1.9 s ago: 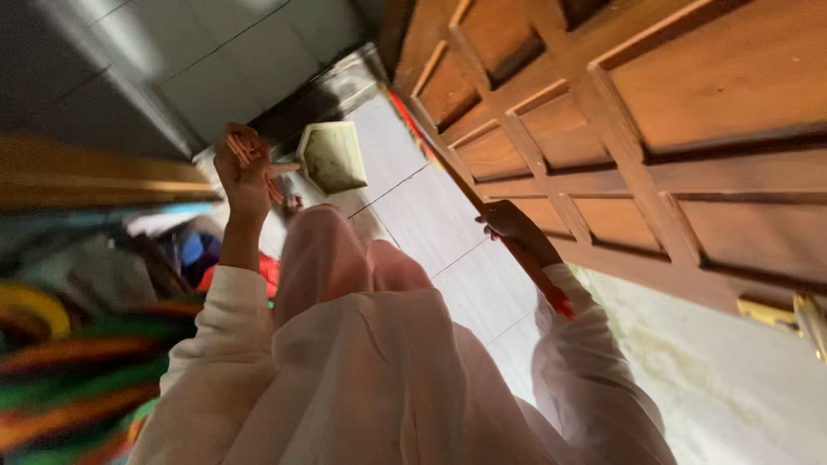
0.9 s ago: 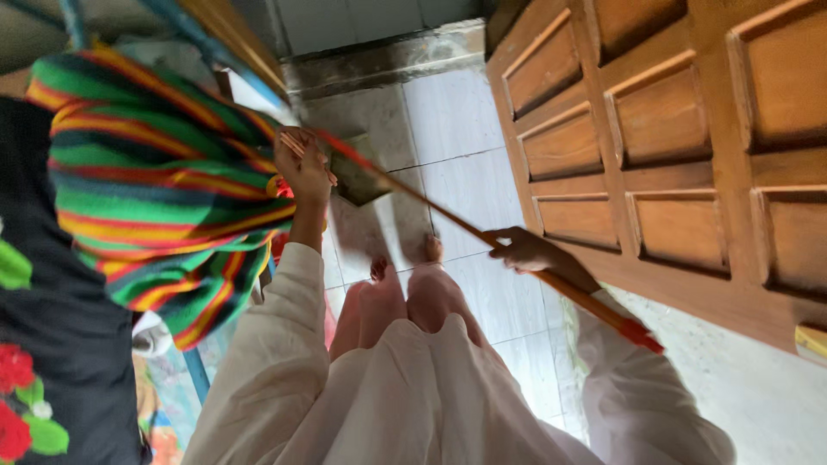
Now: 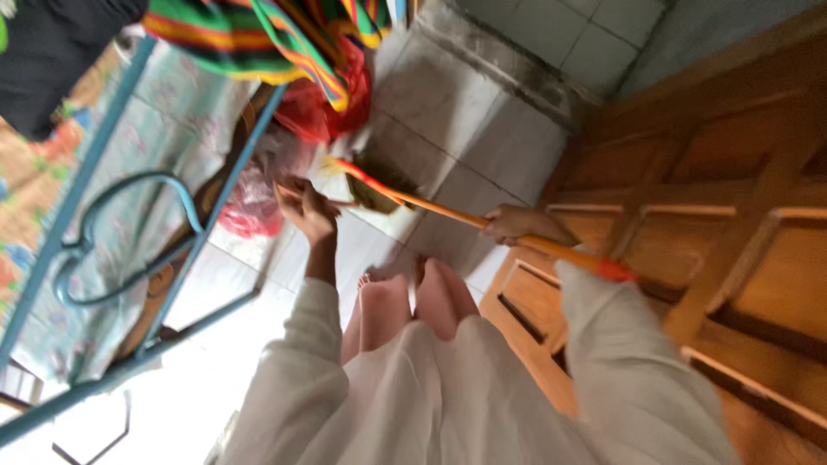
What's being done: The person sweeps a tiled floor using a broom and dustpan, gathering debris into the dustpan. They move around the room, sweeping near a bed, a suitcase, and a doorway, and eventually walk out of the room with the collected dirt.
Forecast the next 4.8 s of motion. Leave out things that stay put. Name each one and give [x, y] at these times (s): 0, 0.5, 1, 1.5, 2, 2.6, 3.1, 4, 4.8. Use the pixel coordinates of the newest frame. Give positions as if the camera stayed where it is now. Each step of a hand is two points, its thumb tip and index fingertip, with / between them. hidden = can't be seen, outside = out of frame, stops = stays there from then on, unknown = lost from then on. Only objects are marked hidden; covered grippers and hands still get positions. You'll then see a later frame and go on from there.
orange-handled straw broom: [433, 208] [481, 175] [404, 300] [392, 291] [363, 311] [287, 342] [280, 356] [266, 448] [297, 461]
long-handled green dustpan: [375, 189] [339, 250] [289, 382] [280, 417] [265, 442] [260, 463] outside outside outside
left hand: [307, 187]/[301, 186] [251, 310]/[242, 318] [229, 437]/[220, 442] outside outside outside outside outside outside
right hand: [478, 237]/[477, 233] [503, 212]/[512, 213] [457, 323]/[456, 315] [447, 307]/[446, 297] [408, 326]/[409, 316] [330, 344]/[339, 338] [320, 369]/[321, 361] [306, 445]/[297, 427] [329, 441]/[326, 429]

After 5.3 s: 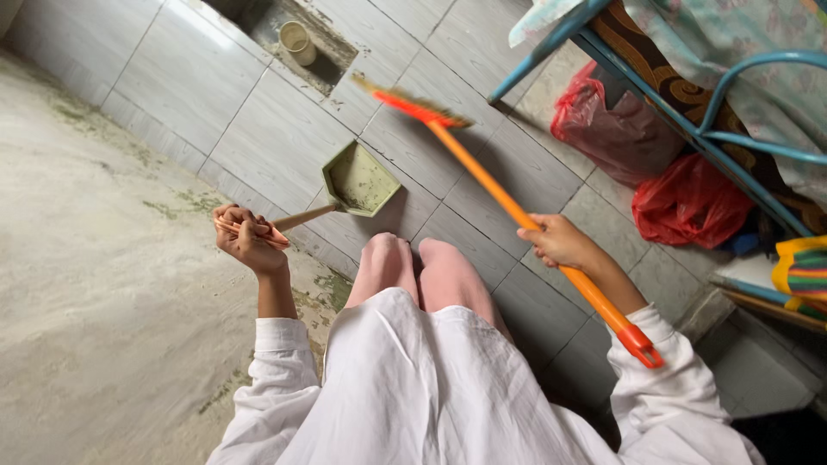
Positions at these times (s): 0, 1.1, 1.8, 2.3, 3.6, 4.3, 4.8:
orange-handled straw broom: [478, 172] [506, 216] [502, 239] [555, 328] [756, 339] outside outside
long-handled green dustpan: [358, 181] [462, 300] [489, 353] [512, 369] [653, 369] outside outside
left hand: [252, 221]/[247, 228] [424, 373]/[420, 379] [477, 442]/[473, 455] [486, 437]/[487, 446] [602, 384]/[610, 388] outside outside
right hand: [520, 234]/[518, 226] [551, 225]/[560, 224] [557, 252]/[565, 242] [619, 320]/[606, 313] outside/[798, 373] outside outside

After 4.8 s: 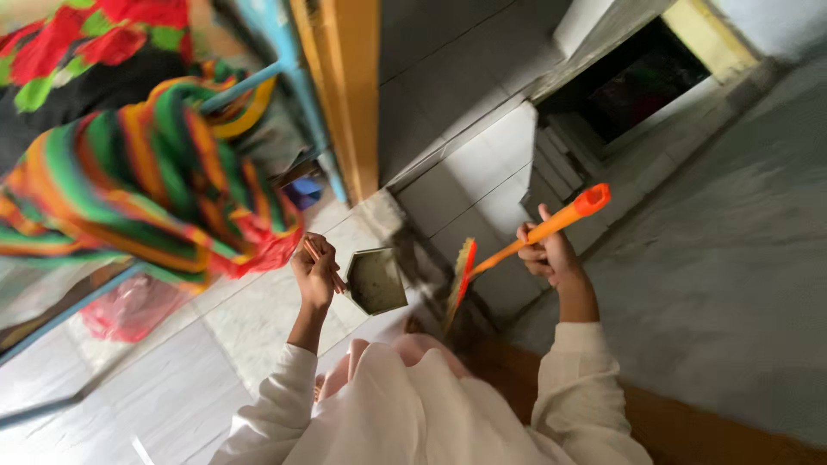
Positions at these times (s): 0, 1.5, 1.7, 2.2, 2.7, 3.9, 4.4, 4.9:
orange-handled straw broom: [498, 258] outside outside outside outside outside outside outside
long-handled green dustpan: [375, 282] outside outside outside outside outside outside outside
left hand: [329, 251]/[327, 248] outside outside outside outside outside outside outside
right hand: [549, 206]/[529, 243] outside outside outside outside outside outside outside

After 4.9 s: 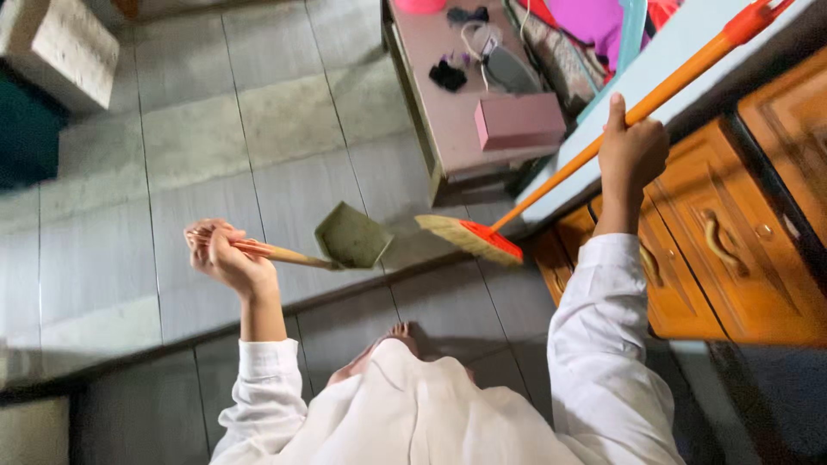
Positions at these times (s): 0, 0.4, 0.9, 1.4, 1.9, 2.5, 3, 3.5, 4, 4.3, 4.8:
orange-handled straw broom: [549, 185] [566, 115] [573, 137] [578, 123] [491, 1] outside outside outside outside outside outside
long-handled green dustpan: [350, 238] [352, 124] [387, 8] outside outside outside outside outside outside outside outside
left hand: [226, 235]/[221, 238] [251, 113]/[242, 110] outside outside outside outside outside outside outside outside outside
right hand: [614, 93]/[612, 129] [630, 22]/[639, 62] [653, 86]/[641, 119] [653, 85]/[645, 108] outside outside outside outside outside outside outside

